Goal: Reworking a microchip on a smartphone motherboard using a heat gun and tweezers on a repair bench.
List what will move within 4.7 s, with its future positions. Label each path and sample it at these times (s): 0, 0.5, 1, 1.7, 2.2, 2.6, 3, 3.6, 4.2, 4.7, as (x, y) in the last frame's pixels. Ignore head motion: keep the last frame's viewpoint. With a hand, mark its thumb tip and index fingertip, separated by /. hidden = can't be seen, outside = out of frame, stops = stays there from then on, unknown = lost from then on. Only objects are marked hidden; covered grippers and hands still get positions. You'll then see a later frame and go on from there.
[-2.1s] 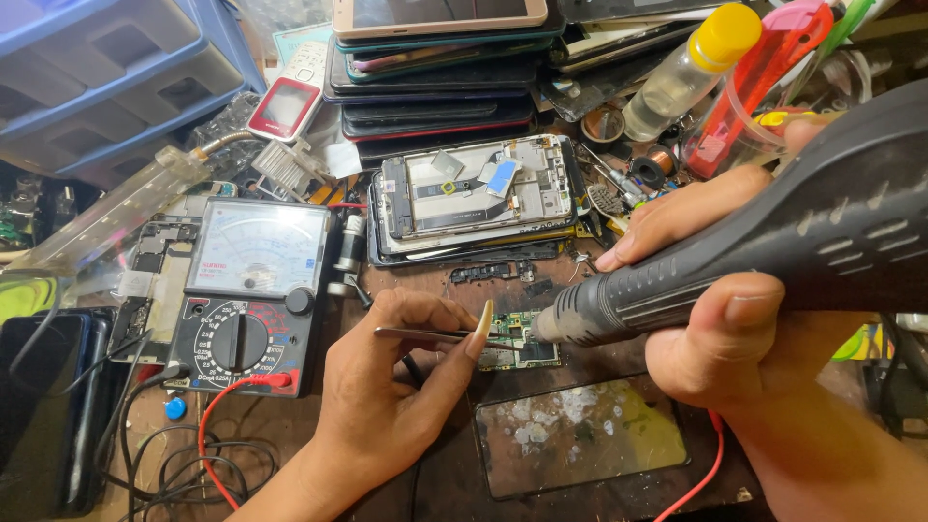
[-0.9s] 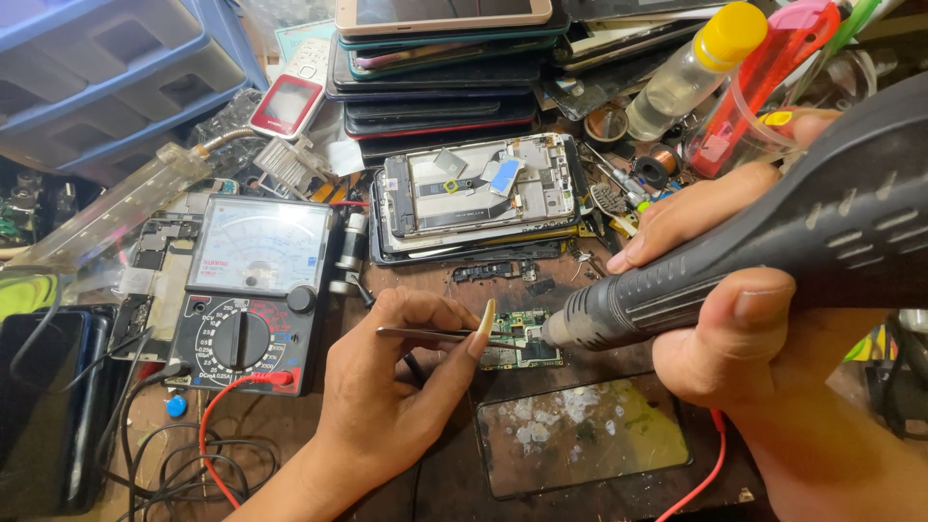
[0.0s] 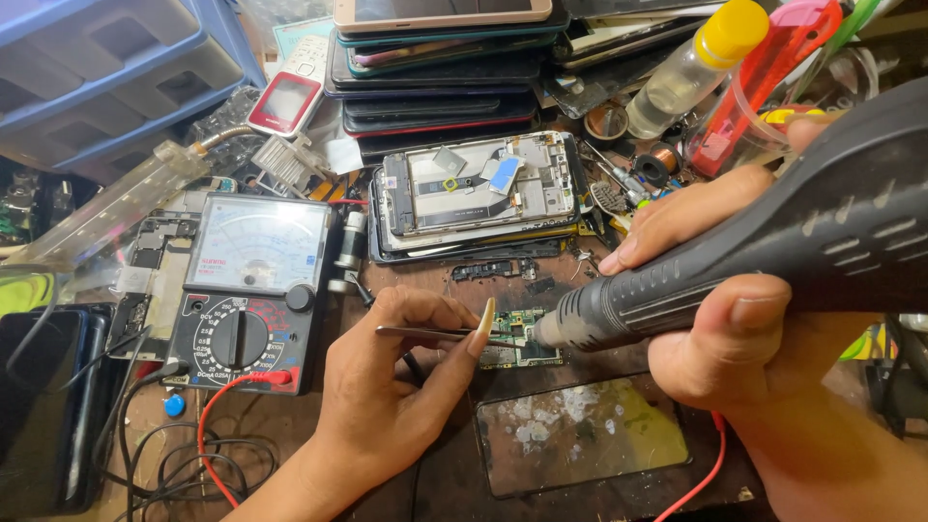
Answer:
right hand: (731, 280)/(786, 186) (745, 257)/(677, 285) (739, 250)/(679, 273) (750, 280)/(772, 164) (747, 281)/(721, 191) (743, 279)/(801, 209) (755, 280)/(712, 204) (741, 273)/(803, 196) (753, 282)/(684, 229) (745, 278)/(800, 186)

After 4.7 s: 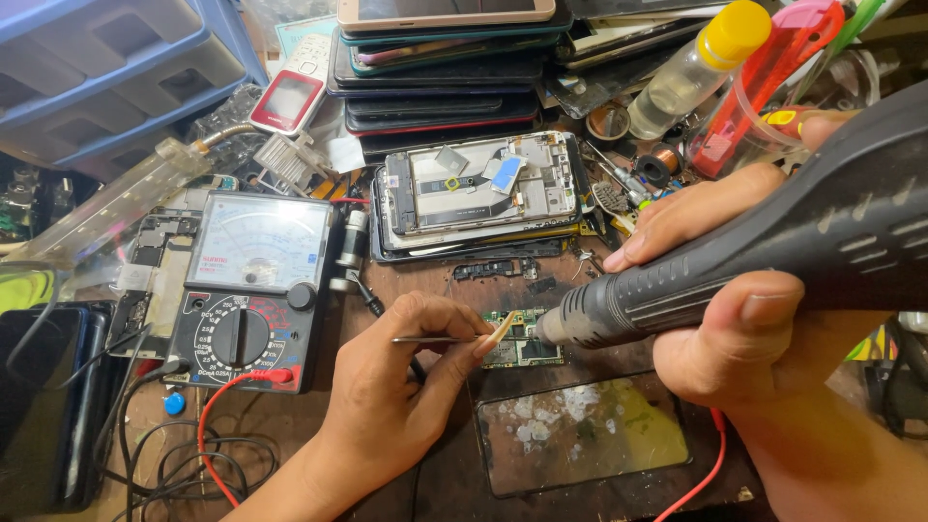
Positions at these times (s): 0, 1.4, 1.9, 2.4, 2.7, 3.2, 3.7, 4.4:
right hand: (752, 276)/(805, 185) (747, 274)/(778, 194) (746, 279)/(785, 195) (752, 276)/(670, 291) (745, 268)/(661, 289) (743, 280)/(791, 186) (743, 268)/(658, 307) (756, 266)/(762, 197)

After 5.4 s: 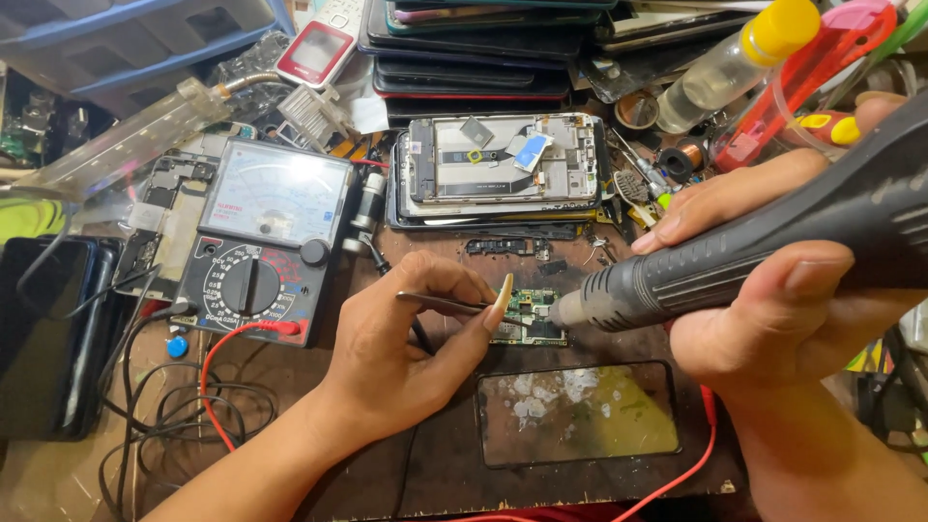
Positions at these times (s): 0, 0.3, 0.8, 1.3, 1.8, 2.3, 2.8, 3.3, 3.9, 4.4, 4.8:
black heat gun: (766, 229) (771, 243) (824, 254) (785, 255) (778, 247) (782, 242) (813, 236) (813, 239) (787, 243) stops
right hand: (812, 239)/(718, 240) (789, 245)/(773, 179) (843, 265)/(816, 173) (842, 262)/(814, 145) (817, 255)/(840, 181) (810, 253)/(844, 156) (807, 247)/(764, 187) (803, 254)/(759, 194) (805, 248)/(808, 150) (798, 240)/(732, 210) (797, 246)/(696, 288)

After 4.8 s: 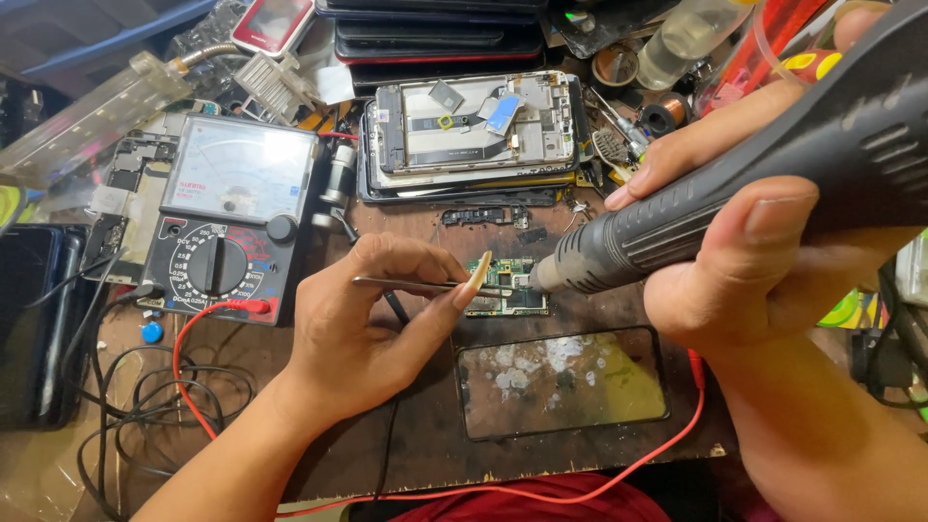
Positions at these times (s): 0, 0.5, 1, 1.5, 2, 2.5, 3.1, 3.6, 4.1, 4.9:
right hand: (755, 172)/(663, 238) (753, 168)/(668, 235) (742, 165)/(652, 234) (744, 183)/(648, 234) (767, 180)/(823, 106) (757, 180)/(735, 142) (756, 174)/(787, 104) (751, 172)/(777, 117) (747, 174)/(742, 133) (764, 165)/(707, 156)

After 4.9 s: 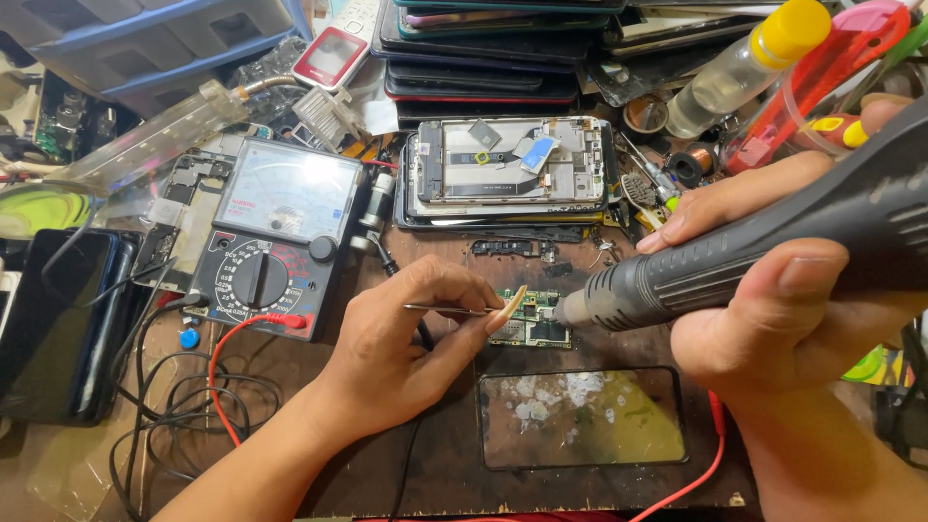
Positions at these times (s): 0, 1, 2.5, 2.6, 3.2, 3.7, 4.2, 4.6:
black heat gun: (768, 232) (775, 239) (711, 247) (700, 241) (675, 232) (682, 246) (687, 249) (689, 253)
metal tweezers: (465, 310) (430, 293) (438, 310) (438, 316) (445, 335) (447, 343) (436, 333) (434, 329)
left hand: (496, 318)/(485, 310) (474, 292)/(457, 288) (469, 310)/(455, 307) (470, 315)/(457, 309) (471, 335)/(460, 334) (477, 341)/(459, 345) (466, 335)/(452, 340) (476, 333)/(458, 325)
right hand: (800, 230)/(740, 212) (778, 239)/(709, 267) (784, 228)/(742, 155) (774, 213)/(694, 188) (767, 205)/(669, 223) (772, 232)/(680, 229) (779, 235)/(679, 232) (778, 242)/(684, 234)

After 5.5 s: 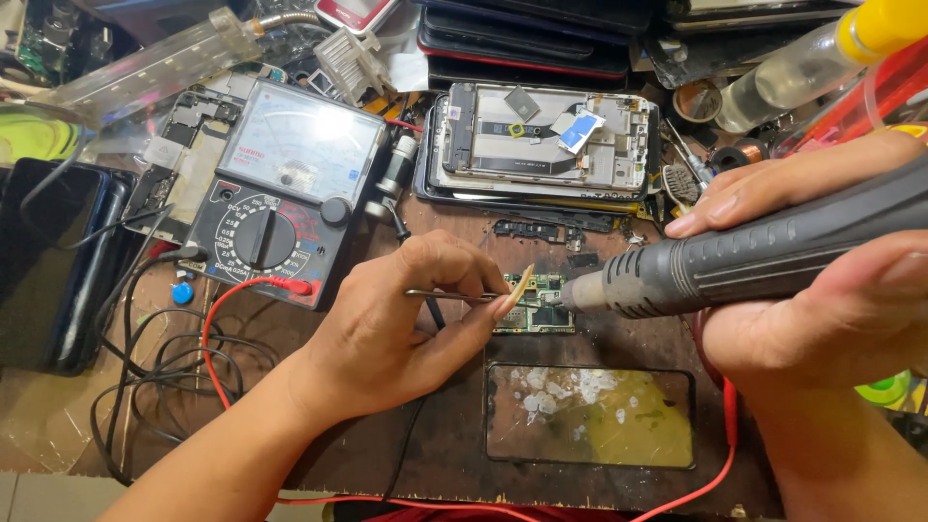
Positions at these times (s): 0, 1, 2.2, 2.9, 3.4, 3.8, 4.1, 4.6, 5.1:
black heat gun: (770, 252) (800, 234) (796, 240) (798, 240) (787, 244) (790, 243) (802, 240) (823, 238) outside
left hand: (501, 307)/(475, 282) (499, 302)/(470, 274) (503, 308)/(475, 281) (504, 308)/(475, 281) (506, 308)/(475, 284) (505, 307)/(474, 280) (503, 306)/(470, 285) (504, 307)/(471, 281) (517, 309)/(513, 293)
right hand: (919, 232)/(733, 232) outside/(758, 228) outside/(751, 240) outside/(744, 235) (899, 227)/(729, 233) outside/(740, 233) outside/(758, 236) outside outside/(920, 128)

